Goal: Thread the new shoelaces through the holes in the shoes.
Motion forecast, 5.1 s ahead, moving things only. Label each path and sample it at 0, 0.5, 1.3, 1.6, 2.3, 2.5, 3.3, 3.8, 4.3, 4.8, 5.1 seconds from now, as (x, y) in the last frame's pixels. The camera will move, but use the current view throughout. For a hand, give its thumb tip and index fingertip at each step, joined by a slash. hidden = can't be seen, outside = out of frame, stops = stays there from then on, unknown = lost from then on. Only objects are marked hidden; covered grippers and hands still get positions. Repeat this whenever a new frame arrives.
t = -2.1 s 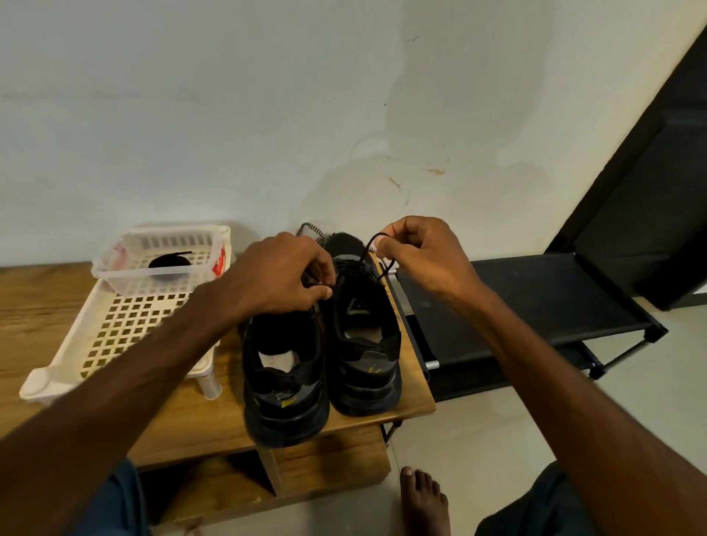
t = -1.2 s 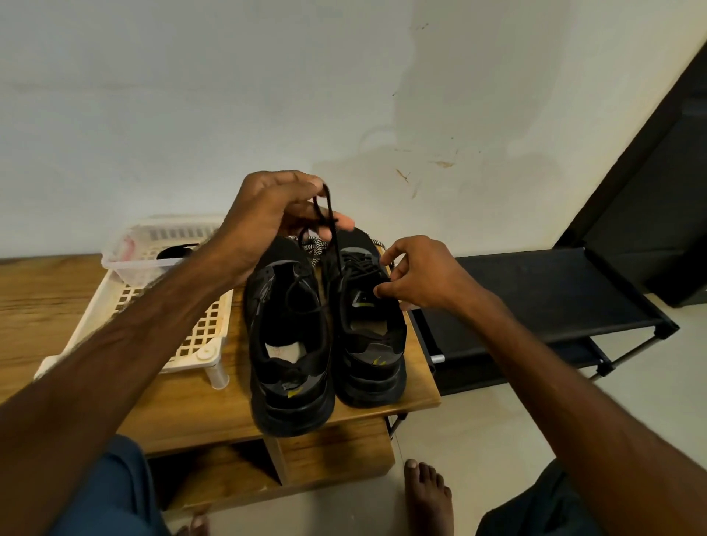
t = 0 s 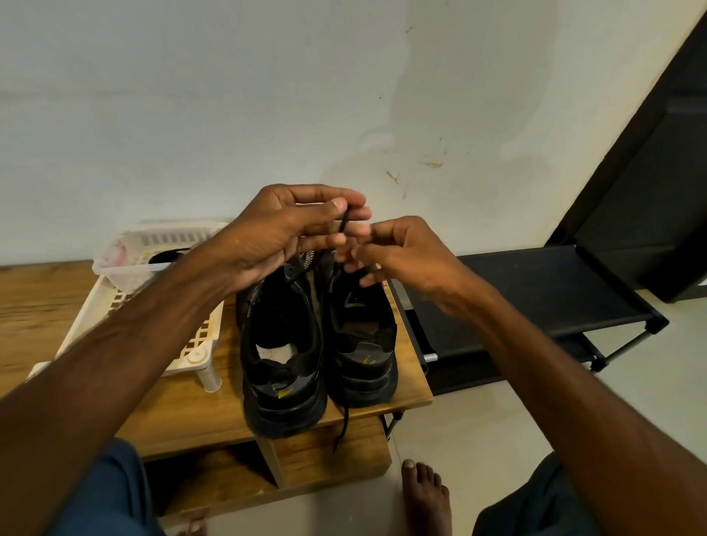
black shoelace: (345, 223) (346, 218) (367, 247) (370, 261) (369, 277) (370, 281) (381, 281) (390, 252) (362, 254) (376, 275) (368, 273)
left hand: (341, 208)/(357, 204) (302, 205)/(302, 196) (370, 250)/(377, 233) (372, 255)/(375, 248) (365, 278)/(365, 274) (368, 286)/(369, 280) (372, 300)/(369, 277) (353, 294)/(362, 275) (341, 214)/(339, 203) (356, 278)/(356, 262) (356, 279)/(344, 260)
right hand: (356, 248)/(346, 251) (386, 235)/(370, 244) (384, 253)/(374, 250) (377, 259)/(381, 259) (374, 282)/(382, 281) (374, 282)/(381, 281) (386, 277)/(385, 281) (419, 220)/(406, 230) (385, 269)/(392, 281) (382, 255)/(388, 261) (383, 271)/(389, 285)

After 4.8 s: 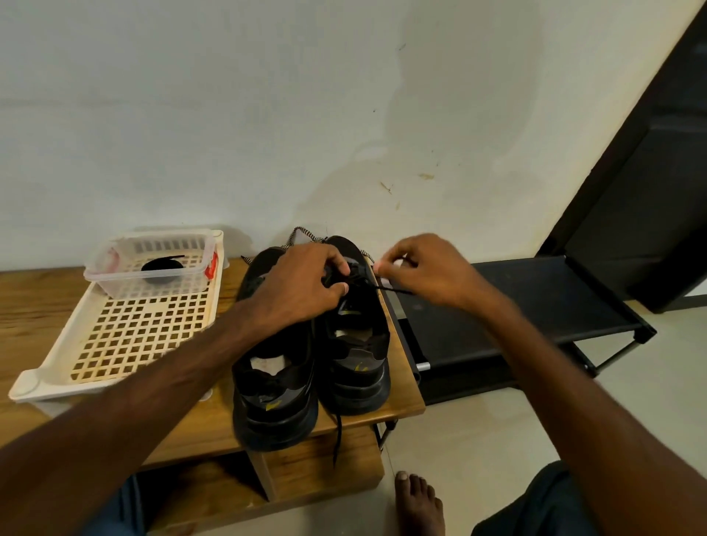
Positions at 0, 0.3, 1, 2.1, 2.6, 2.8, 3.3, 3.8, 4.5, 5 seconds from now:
black shoelace: (369, 283) (361, 281) (356, 281) (353, 247) (341, 246) (347, 229) (363, 257) (352, 273) (346, 272) (356, 255)
left hand: (349, 286)/(349, 270) (349, 287)/(338, 268) (320, 275)/(316, 296) (358, 234)/(347, 237) (342, 184)/(349, 209) (317, 191)/(325, 206) (279, 256)/(288, 252) (330, 268)/(342, 261) (323, 269)/(339, 255) (314, 253)/(331, 257)
right hand: (375, 263)/(381, 269) (376, 278)/(382, 293) (379, 262)/(385, 290) (345, 171)/(333, 194) (340, 222)/(338, 231) (372, 202)/(358, 211) (418, 197)/(407, 202) (376, 270)/(373, 238) (372, 282)/(361, 272) (384, 222)/(377, 243)

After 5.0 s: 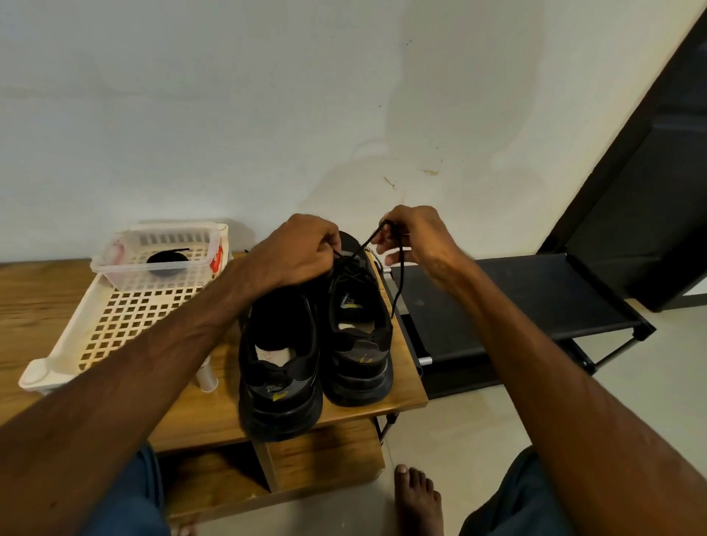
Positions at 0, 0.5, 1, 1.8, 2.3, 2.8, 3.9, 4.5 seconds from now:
black shoelace: (361, 250) (347, 268) (357, 265) (347, 259) (362, 249) (356, 264) (372, 275) (358, 263)
left hand: (319, 247)/(337, 252) (339, 263)/(335, 269) (356, 256)/(351, 265) (356, 258)/(361, 243) (353, 268)/(352, 274) (353, 254)/(354, 272) (347, 250)/(348, 269) (357, 251)/(352, 263)
right hand: (389, 217)/(382, 238) (357, 265)/(367, 278) (359, 272)/(358, 262) (353, 261)/(347, 258) (364, 201)/(368, 228) (359, 257)/(359, 260) (396, 226)/(409, 255) (363, 267)/(363, 263)

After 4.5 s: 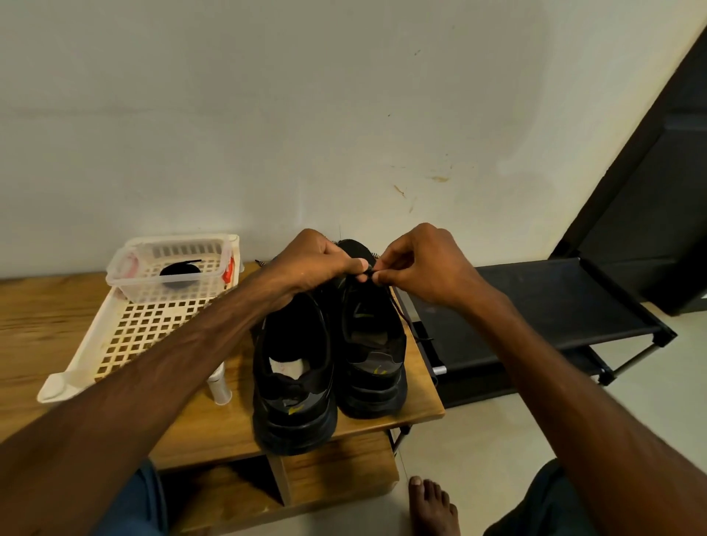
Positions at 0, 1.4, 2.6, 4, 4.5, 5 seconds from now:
black shoelace: (370, 272) (371, 278) (372, 285) (366, 263) (358, 265) (386, 276)
left hand: (368, 260)/(363, 272) (360, 276)/(364, 276) (347, 288)/(346, 285) (361, 274)/(365, 273) (360, 268)/(347, 275) (347, 258)/(336, 276)
right hand: (375, 276)/(375, 272) (381, 283)/(383, 285) (392, 257)/(412, 280) (368, 241)/(364, 233) (363, 271)/(365, 270) (451, 192)/(443, 226)

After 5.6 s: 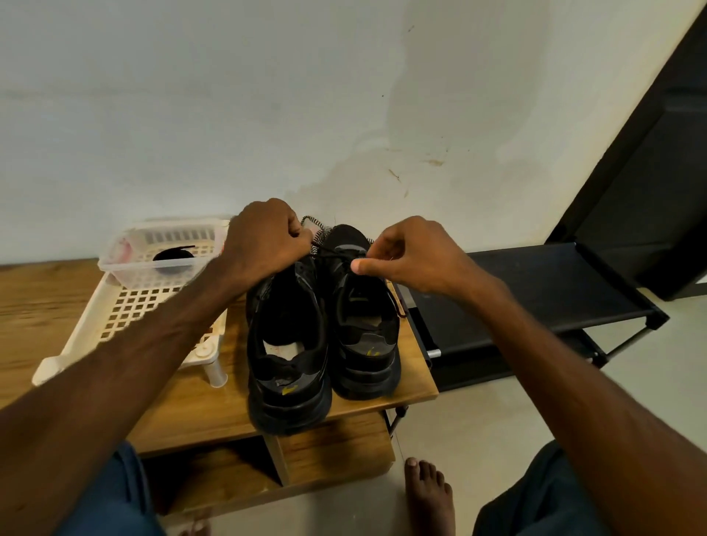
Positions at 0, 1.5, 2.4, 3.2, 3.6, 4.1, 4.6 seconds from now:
black shoelace: (340, 256) (351, 264) (356, 262) (359, 260) (361, 262) (370, 254) (362, 269)
left hand: (308, 229)/(298, 244) (361, 250)/(362, 257) (356, 260)/(341, 269) (364, 265)/(364, 260) (358, 266)/(369, 258) (359, 266)/(360, 269) (363, 260)/(358, 271)
right hand: (354, 266)/(370, 263) (353, 274)/(350, 274) (362, 260)/(360, 268) (368, 253)/(367, 260) (361, 259)/(377, 276) (373, 233)/(377, 203) (360, 280)/(373, 273)

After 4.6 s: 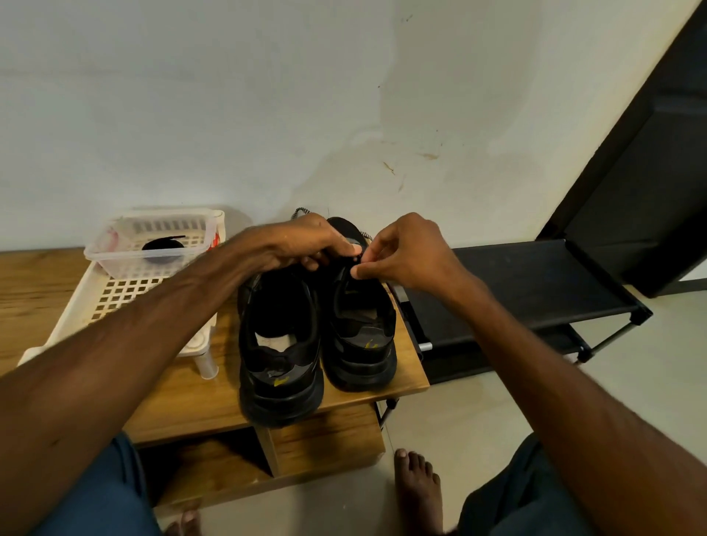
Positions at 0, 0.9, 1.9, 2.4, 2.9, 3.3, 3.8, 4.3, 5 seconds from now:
left hand: (357, 253)/(352, 263) (347, 246)/(342, 259) (357, 241)/(345, 260) (361, 243)/(355, 256) (341, 240)/(350, 250) (333, 252)/(344, 252) (345, 256)/(348, 251) (356, 257)/(349, 251) (357, 254)/(368, 245)
right hand: (354, 272)/(367, 265) (351, 251)/(367, 250) (365, 246)/(370, 248) (362, 255)/(363, 254) (358, 254)/(362, 253) (354, 256)/(359, 253) (360, 254)/(365, 255) (362, 256)/(362, 253) (363, 259)/(365, 256)

